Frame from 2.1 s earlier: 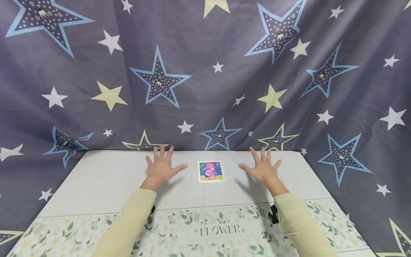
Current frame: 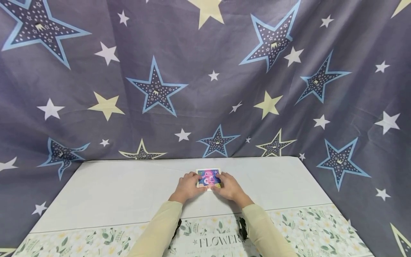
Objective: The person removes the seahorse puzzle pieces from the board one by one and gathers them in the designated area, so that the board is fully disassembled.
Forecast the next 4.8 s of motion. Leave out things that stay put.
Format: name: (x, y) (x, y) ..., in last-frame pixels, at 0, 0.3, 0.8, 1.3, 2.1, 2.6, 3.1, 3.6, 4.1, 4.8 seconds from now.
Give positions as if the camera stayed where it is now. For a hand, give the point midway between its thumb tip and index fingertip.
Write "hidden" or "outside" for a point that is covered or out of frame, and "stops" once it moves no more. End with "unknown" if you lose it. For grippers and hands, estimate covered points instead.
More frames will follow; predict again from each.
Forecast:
seahorse puzzle board: (209, 179) (208, 180) (209, 186) (210, 194) (212, 207) stops
blue corner puzzle piece: (215, 173) (215, 174) (216, 178) (217, 186) (220, 197) stops
pink seahorse head puzzle piece: (208, 173) (208, 174) (209, 179) (210, 187) (211, 198) stops
left hand: (200, 182) (200, 184) (200, 190) (200, 200) (203, 211) (210, 209) stops
right hand: (210, 180) (210, 181) (211, 187) (212, 196) (214, 209) (215, 208) (218, 200) stops

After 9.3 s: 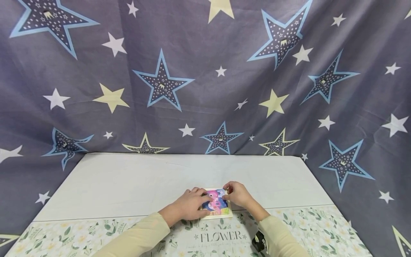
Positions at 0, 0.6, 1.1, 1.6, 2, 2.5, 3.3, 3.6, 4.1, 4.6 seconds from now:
blue corner puzzle piece: (222, 192) (222, 193) (221, 193) (221, 192) (221, 192) (222, 192) (229, 189) (234, 190) (239, 189) (244, 188)
right hand: (219, 193) (218, 193) (219, 192) (218, 191) (218, 192) (218, 192) (226, 190) (230, 190) (236, 189) (241, 188)

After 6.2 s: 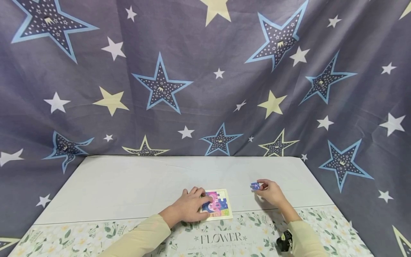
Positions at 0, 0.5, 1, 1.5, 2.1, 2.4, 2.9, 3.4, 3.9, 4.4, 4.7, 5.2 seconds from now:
blue corner puzzle piece: (256, 186) (258, 186) (261, 186) (264, 186) (267, 185) (268, 186) (272, 187) stops
right hand: (252, 186) (256, 186) (258, 185) (261, 185) (264, 185) (265, 186) (268, 186) (271, 186) stops

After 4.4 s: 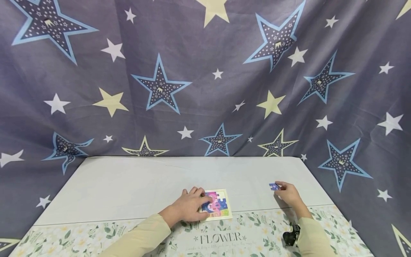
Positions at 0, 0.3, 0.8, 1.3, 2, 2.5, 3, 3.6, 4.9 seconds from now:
right hand: (272, 187) (272, 188) (271, 187) (271, 188) (262, 184) (251, 184) (237, 186) (223, 190) (214, 195)

